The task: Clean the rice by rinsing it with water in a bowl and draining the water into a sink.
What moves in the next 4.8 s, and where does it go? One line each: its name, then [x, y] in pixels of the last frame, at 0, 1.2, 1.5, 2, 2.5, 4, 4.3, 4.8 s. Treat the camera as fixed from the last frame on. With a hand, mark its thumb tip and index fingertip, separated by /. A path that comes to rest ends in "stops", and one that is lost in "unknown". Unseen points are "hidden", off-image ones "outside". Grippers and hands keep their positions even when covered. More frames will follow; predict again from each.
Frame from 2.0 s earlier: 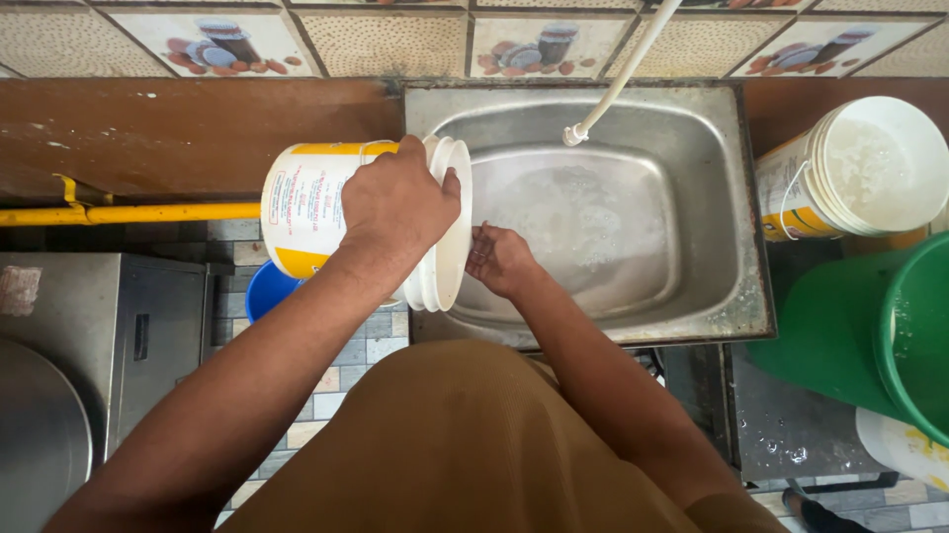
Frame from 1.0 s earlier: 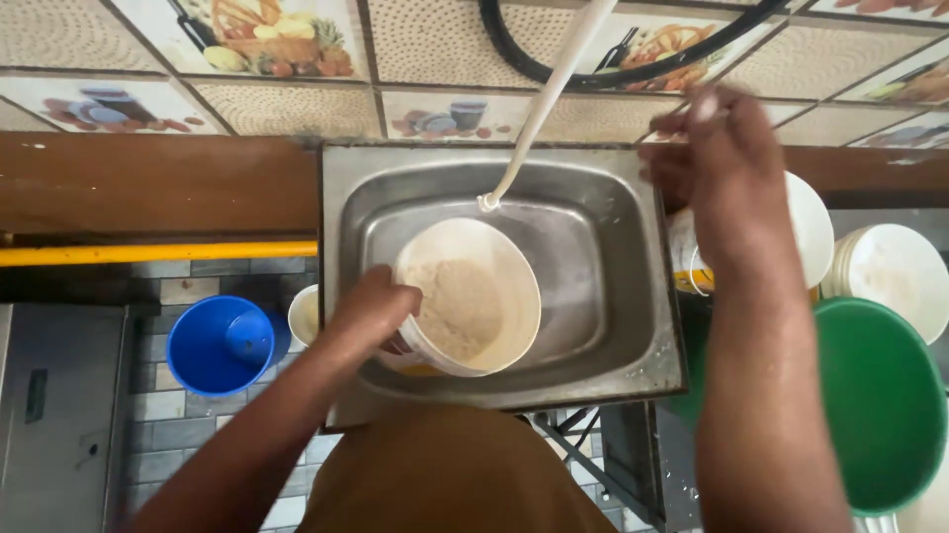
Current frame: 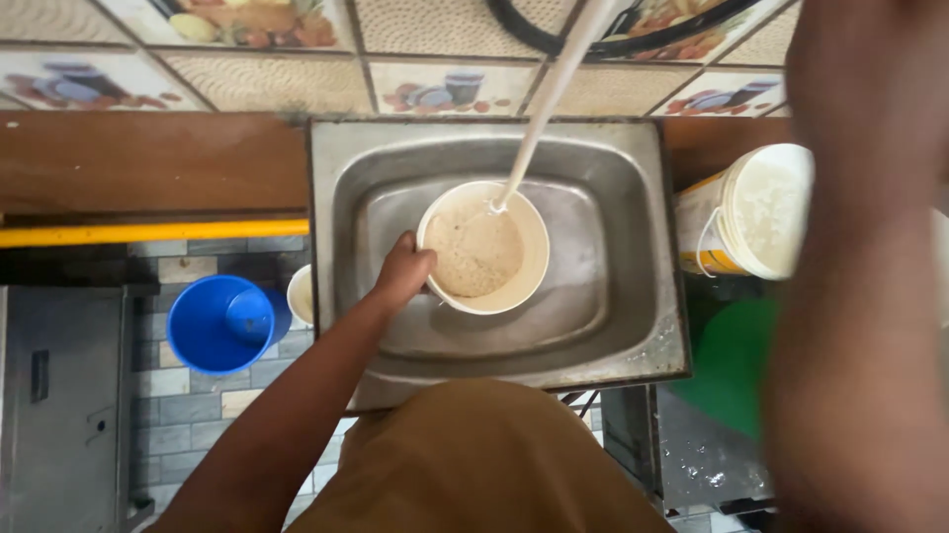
long white faucet pipe: [549, 101] [566, 149] [599, 146] [601, 150] [572, 131] [525, 107] stops
left hand: [431, 259]/[431, 244] [482, 232]/[486, 236] [476, 277]/[471, 277] [482, 321]/[473, 319] [449, 311]/[436, 287] [435, 316]/[428, 299] stops

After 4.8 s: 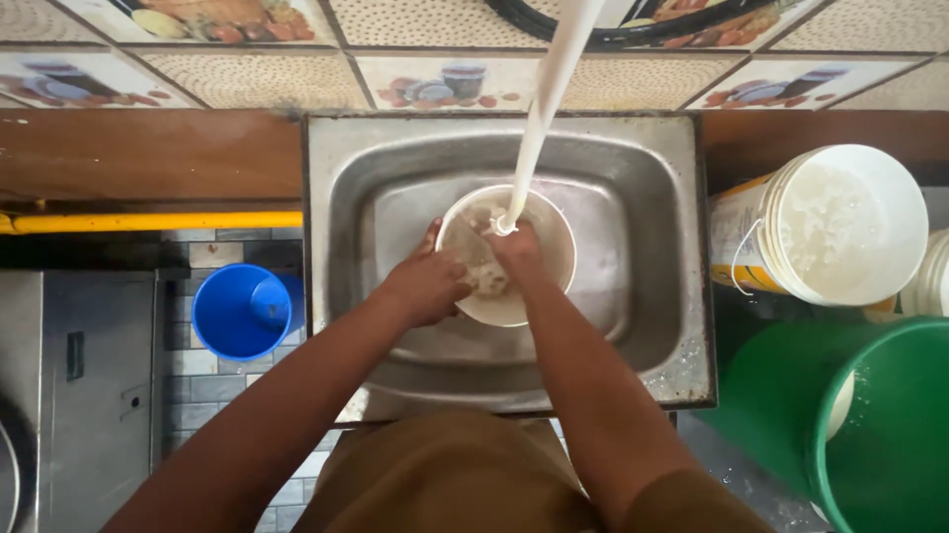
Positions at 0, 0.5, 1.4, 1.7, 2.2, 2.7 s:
right hand: [476, 229]/[494, 225] [458, 274]/[452, 257] [470, 242]/[463, 248] [478, 237]/[481, 240] [457, 268]/[457, 254] [475, 253]/[467, 238]

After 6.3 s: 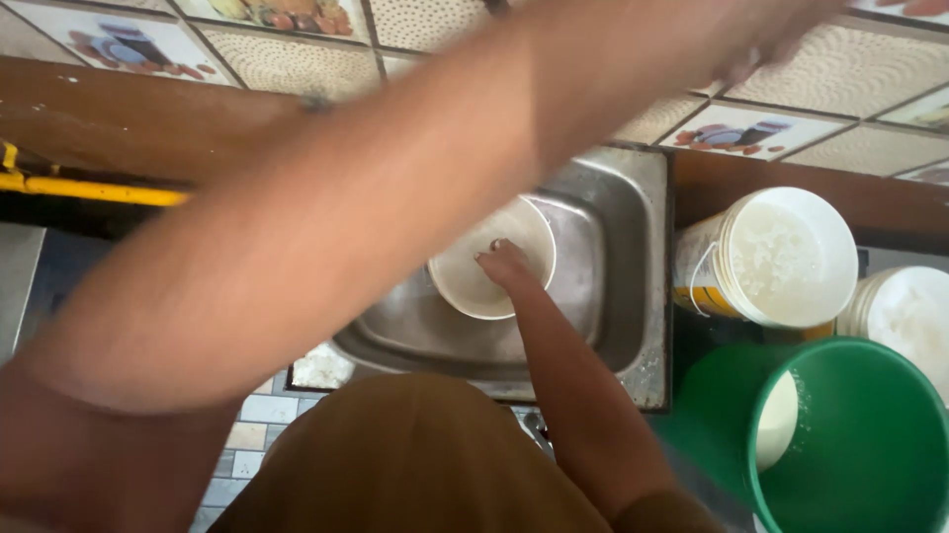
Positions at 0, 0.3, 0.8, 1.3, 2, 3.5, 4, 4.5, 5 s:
white and yellow plastic bucket of rice: [492, 258] [492, 258] [491, 279] [494, 280] [488, 281] [486, 267] [487, 272] [498, 273] [491, 277]
left hand: outside [437, 293]/[406, 279] [429, 295]/[415, 264] [427, 271]/[419, 258] [430, 274]/[418, 259] [447, 322]/[434, 279] [449, 331]/[436, 287] [454, 331]/[446, 297] [427, 301]/[431, 287]
right hand: [477, 257]/[494, 247] [468, 235]/[492, 222] [444, 312]/[435, 272] [451, 280]/[454, 263] [447, 262]/[472, 264] [475, 279]/[468, 266] [460, 271]/[458, 285] [478, 254]/[499, 263] [439, 307]/[447, 300]

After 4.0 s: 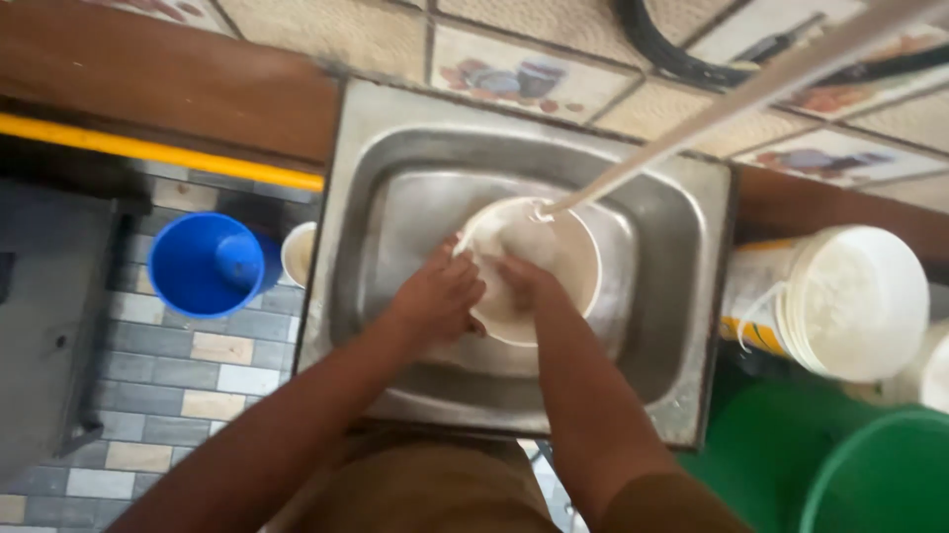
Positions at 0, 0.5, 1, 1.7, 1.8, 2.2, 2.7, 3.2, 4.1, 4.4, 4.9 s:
left hand: [482, 336]/[472, 285] [488, 336]/[481, 297] [464, 304]/[470, 289] [472, 316]/[466, 307] [472, 312]/[464, 309] [472, 322]/[470, 317] [473, 323]/[471, 311] [477, 317]/[478, 299] stops
right hand: [486, 257]/[480, 270] [514, 246]/[531, 256] [463, 297]/[470, 289] [511, 247]/[505, 250] [503, 244]/[494, 249] [505, 227]/[489, 226] [506, 233]/[523, 226] [483, 301]/[468, 283] [480, 237]/[489, 235] [496, 227]/[497, 235] [499, 248]/[512, 244]

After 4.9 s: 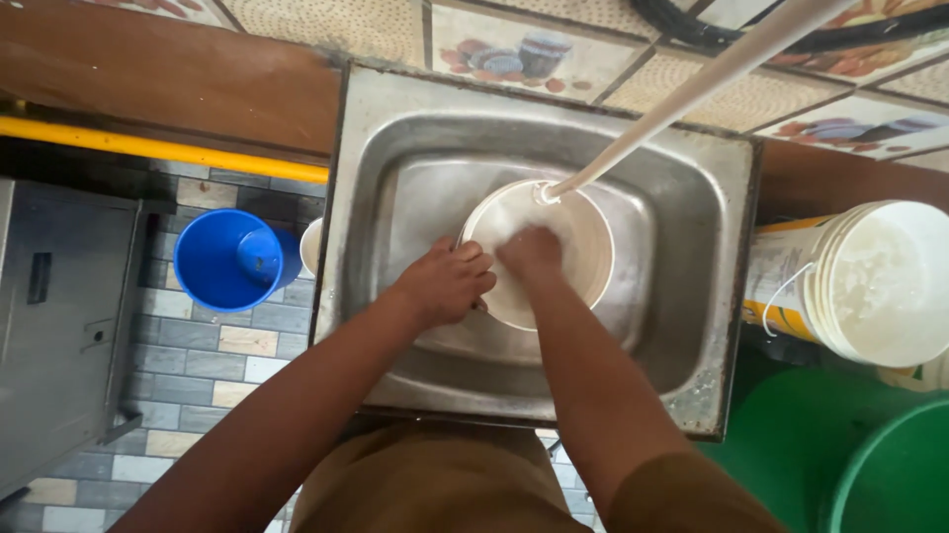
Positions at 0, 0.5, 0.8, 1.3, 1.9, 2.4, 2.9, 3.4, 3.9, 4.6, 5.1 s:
right hand: [509, 237]/[522, 232] [494, 227]/[485, 225] [508, 219]/[523, 223] [488, 272]/[488, 256] [523, 247]/[523, 243] [525, 243]/[506, 225] [502, 245]/[497, 226] [516, 242]/[520, 236] [516, 219]/[516, 217] [512, 235]/[527, 229] [529, 216]/[538, 202]

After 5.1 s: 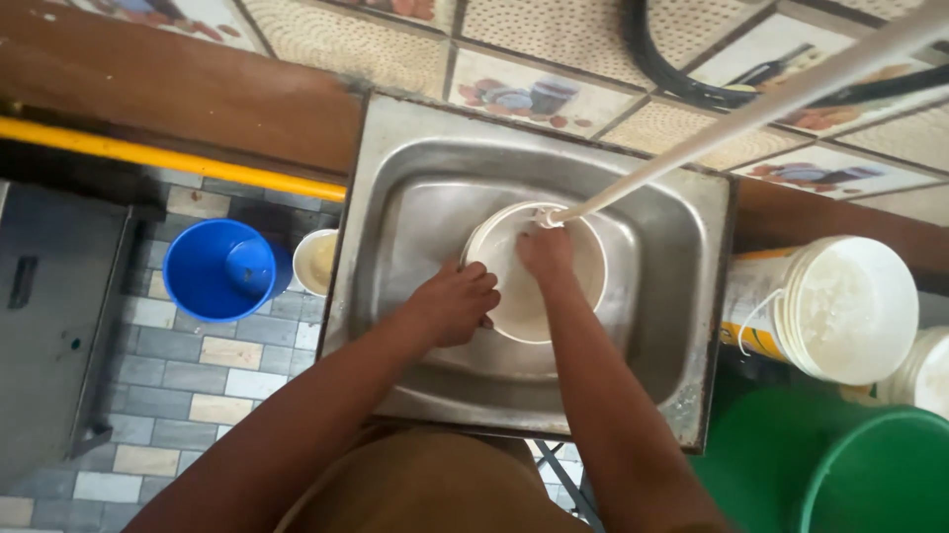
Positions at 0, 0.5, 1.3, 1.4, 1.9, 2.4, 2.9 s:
white and yellow plastic bucket of rice: [534, 272] [531, 270] [530, 266] [530, 266] [525, 260] [505, 258] [523, 279]
right hand: [514, 240]/[522, 228] [524, 243]/[521, 242] [532, 290]/[547, 299] [531, 291]/[546, 300] [519, 292]/[537, 298] [510, 288]/[520, 283] [484, 246]/[512, 225]

